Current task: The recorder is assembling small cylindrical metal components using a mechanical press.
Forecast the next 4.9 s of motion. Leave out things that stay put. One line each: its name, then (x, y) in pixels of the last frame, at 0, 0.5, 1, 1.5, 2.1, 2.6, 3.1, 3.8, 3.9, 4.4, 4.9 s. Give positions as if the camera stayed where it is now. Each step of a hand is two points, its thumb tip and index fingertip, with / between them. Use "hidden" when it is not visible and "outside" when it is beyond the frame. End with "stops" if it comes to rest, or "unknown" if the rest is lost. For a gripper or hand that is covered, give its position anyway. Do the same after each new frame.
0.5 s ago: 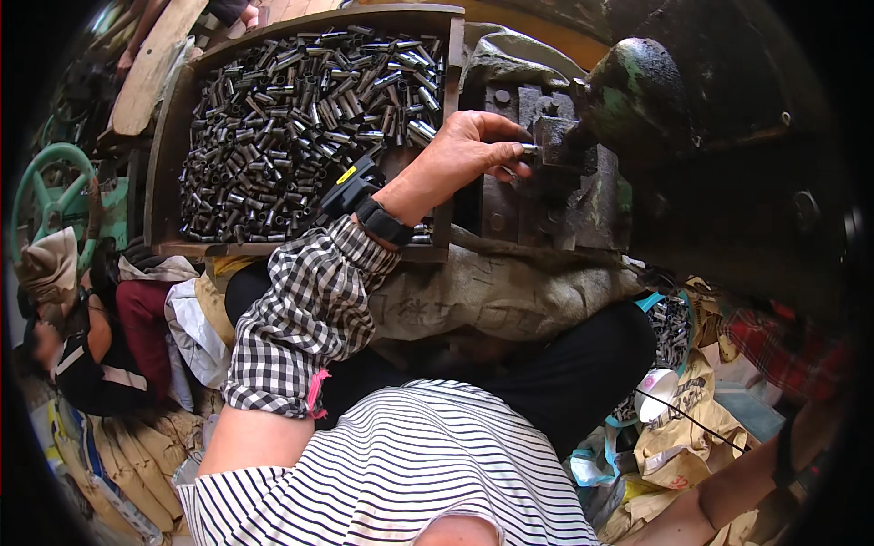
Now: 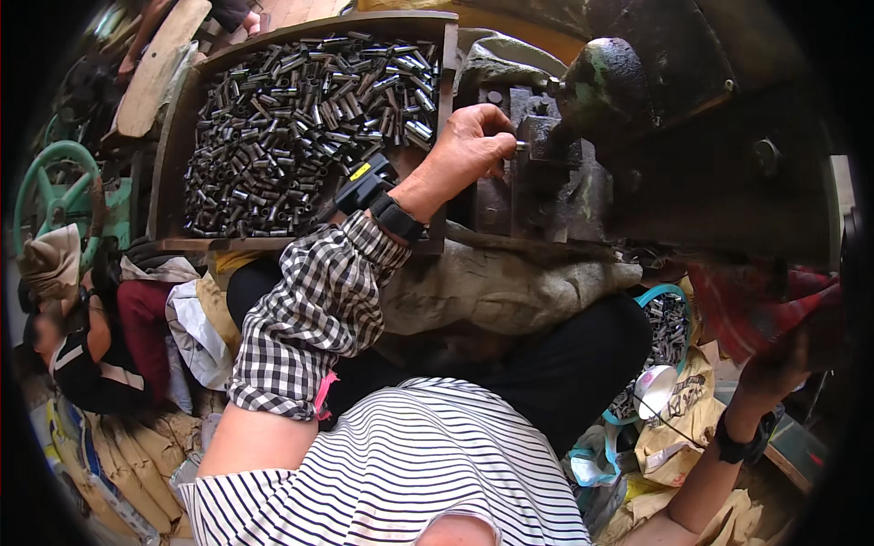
green press handwheel with red plaid cloth wrap: (765, 307) (751, 296) stops
small shiny metal sleeve: (520, 145) (375, 175) hidden hidden hidden hidden hidden hidden hidden hidden hidden
small shiny metal sleeve: hidden hidden hidden (456, 162) (465, 187) (467, 185) (471, 186) (452, 245) (448, 234) hidden hidden
dark metal tube: hidden hidden hidden hidden hidden hidden hidden hidden hidden (409, 158) (432, 177)
left hand: (513, 141)/(512, 138) (359, 185)/(359, 169) (396, 204)/(390, 192) (443, 200)/(432, 190) (443, 205)/(431, 194) (441, 177)/(452, 176) (452, 180)/(457, 177) (458, 259)/(480, 205) (453, 252)/(479, 201) (416, 170)/(422, 163) (453, 181)/(457, 183)
right hand: (807, 341)/(808, 302) (736, 356)/(757, 345) (432, 203)/(427, 199) (464, 173)/(466, 157) (470, 202)/(465, 182) (487, 179)/(487, 179) (493, 179)/(490, 181) (467, 227)/(462, 217) (463, 221)/(458, 215) (464, 124)/(466, 121) (467, 179)/(467, 183)

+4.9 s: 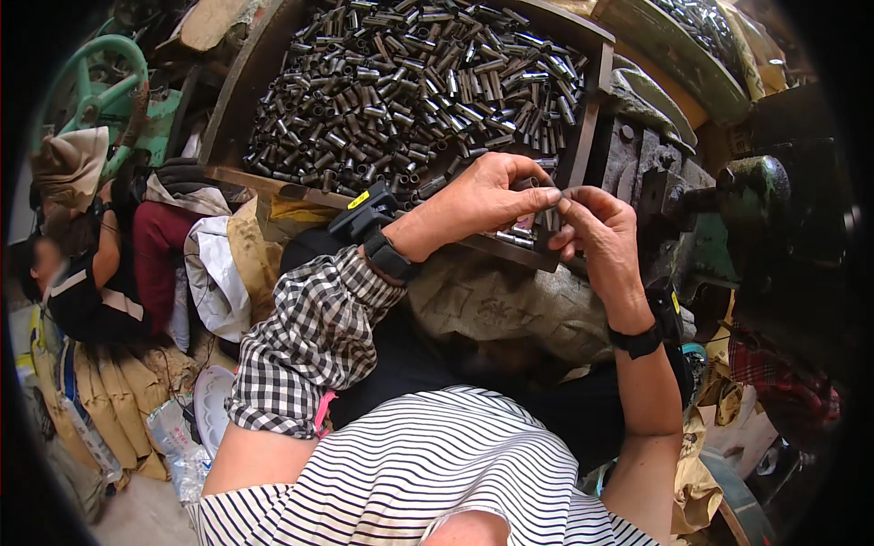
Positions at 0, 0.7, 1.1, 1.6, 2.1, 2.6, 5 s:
small shiny metal sleeve: (553, 217) (547, 215) (560, 204) (605, 155) hidden hidden hidden
left hand: (556, 197)/(552, 199) (561, 186)/(554, 194) (564, 184)/(556, 193) (490, 108)/(490, 124) (474, 99)/(475, 108) (495, 106)/(494, 116) (537, 190)/(534, 180)
right hand: (566, 198)/(559, 201) (561, 207)/(555, 213) (564, 209)/(560, 210) (621, 191)/(638, 179) (543, 179)/(545, 174) (523, 171)/(522, 163) (588, 205)/(590, 201)

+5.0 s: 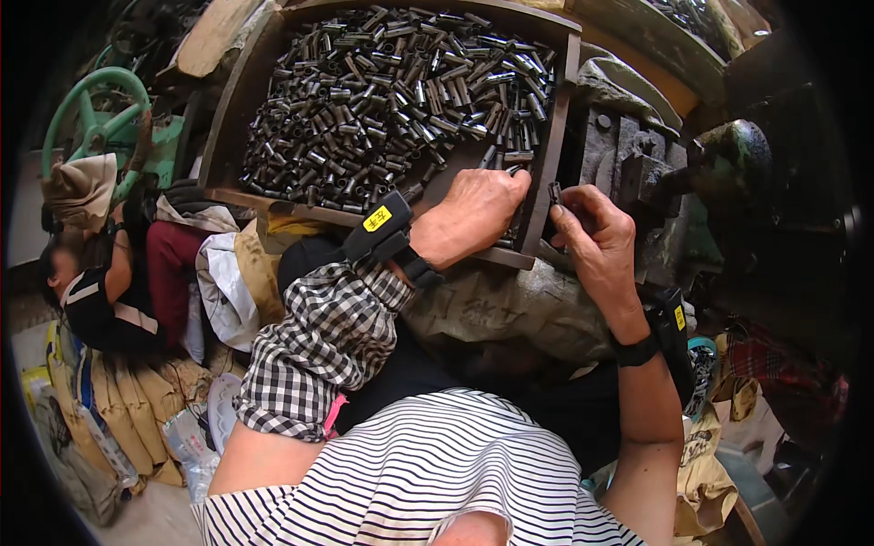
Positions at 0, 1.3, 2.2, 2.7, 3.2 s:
small shiny metal sleeve: (554, 194) (549, 202) (550, 221) (535, 217) (422, 178)
left hand: (515, 197)/(510, 187) (528, 184)/(538, 183) (543, 227)/(548, 218) (528, 216)/(531, 210) (407, 179)/(408, 172)
right hand: (562, 207)/(565, 204) (569, 206)/(562, 207) (572, 219)/(570, 219) (553, 223)/(553, 213) (786, 455)/(802, 444)

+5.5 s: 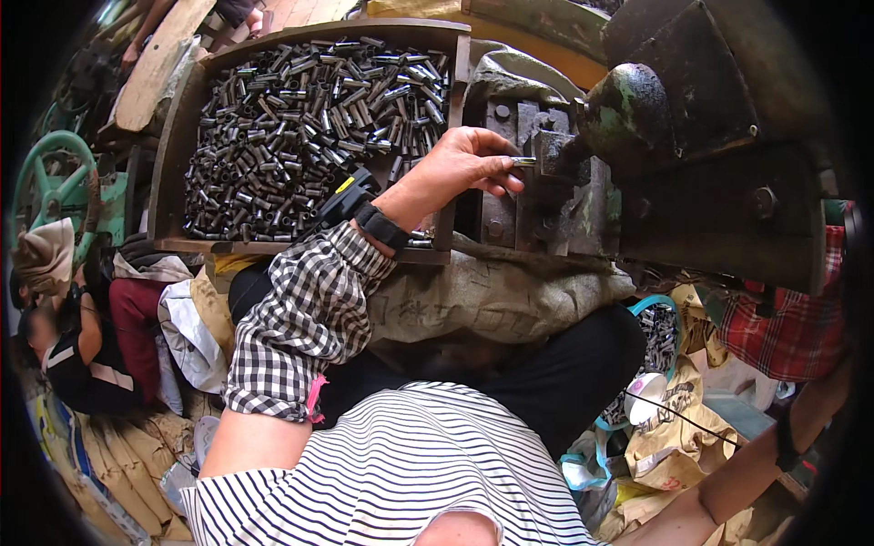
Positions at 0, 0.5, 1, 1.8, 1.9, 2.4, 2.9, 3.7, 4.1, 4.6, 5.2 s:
green press handwheel with red plaid cloth wrap: hidden (777, 322) (707, 301) stops
small shiny metal sleeve: (524, 161) (466, 180) (410, 201) hidden hidden hidden hidden hidden hidden hidden hidden
small shiny metal sleeve: hidden hidden hidden hidden hidden (442, 198) (435, 216) (458, 195) (451, 190) (445, 214) (379, 151)
left hand: (514, 160)/(519, 153) (531, 161)/(525, 157) (401, 212)/(401, 195) (411, 206)/(411, 208) (410, 199)/(409, 197) (426, 197)/(425, 196) (428, 197)/(427, 192) (415, 183)/(423, 183) (419, 186)/(431, 182) (433, 211)/(439, 191) (362, 164)/(375, 154)

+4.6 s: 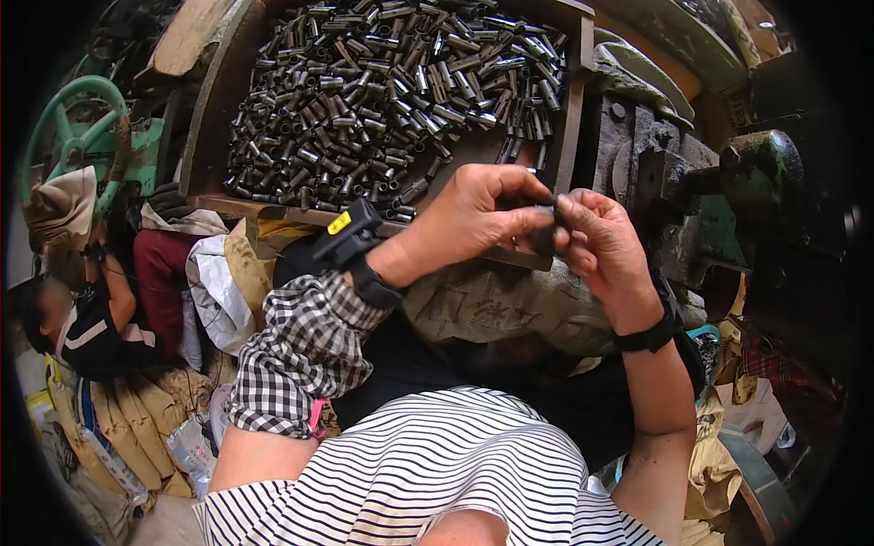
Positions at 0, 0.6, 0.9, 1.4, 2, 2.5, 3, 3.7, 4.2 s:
small shiny metal sleeve: (546, 212) (480, 125) (521, 172) (521, 172) hidden hidden hidden hidden hidden
small shiny metal sleeve: hidden hidden hidden (557, 187) (555, 207) (566, 195) (560, 194) (560, 203) (546, 196)
dark metal tube: hidden hidden (495, 189) (503, 184) (512, 179) (515, 163) (525, 168) (532, 183) (515, 170)
left hand: (545, 210)/(550, 187) (467, 137)/(481, 129) (504, 200)/(505, 184) (515, 226)/(505, 213) (523, 198)/(514, 178) (534, 181)/(534, 178) (539, 178)/(541, 180) (548, 191)/(544, 196) (531, 191)/(532, 188)
right hand: (573, 199)/(568, 211) (523, 201)/(520, 200) (545, 189)/(540, 173) (564, 205)/(568, 190) (574, 201)/(574, 194) (586, 192)/(577, 184) (586, 191)/(577, 193) (583, 202)/(576, 206) (585, 208)/(588, 197)

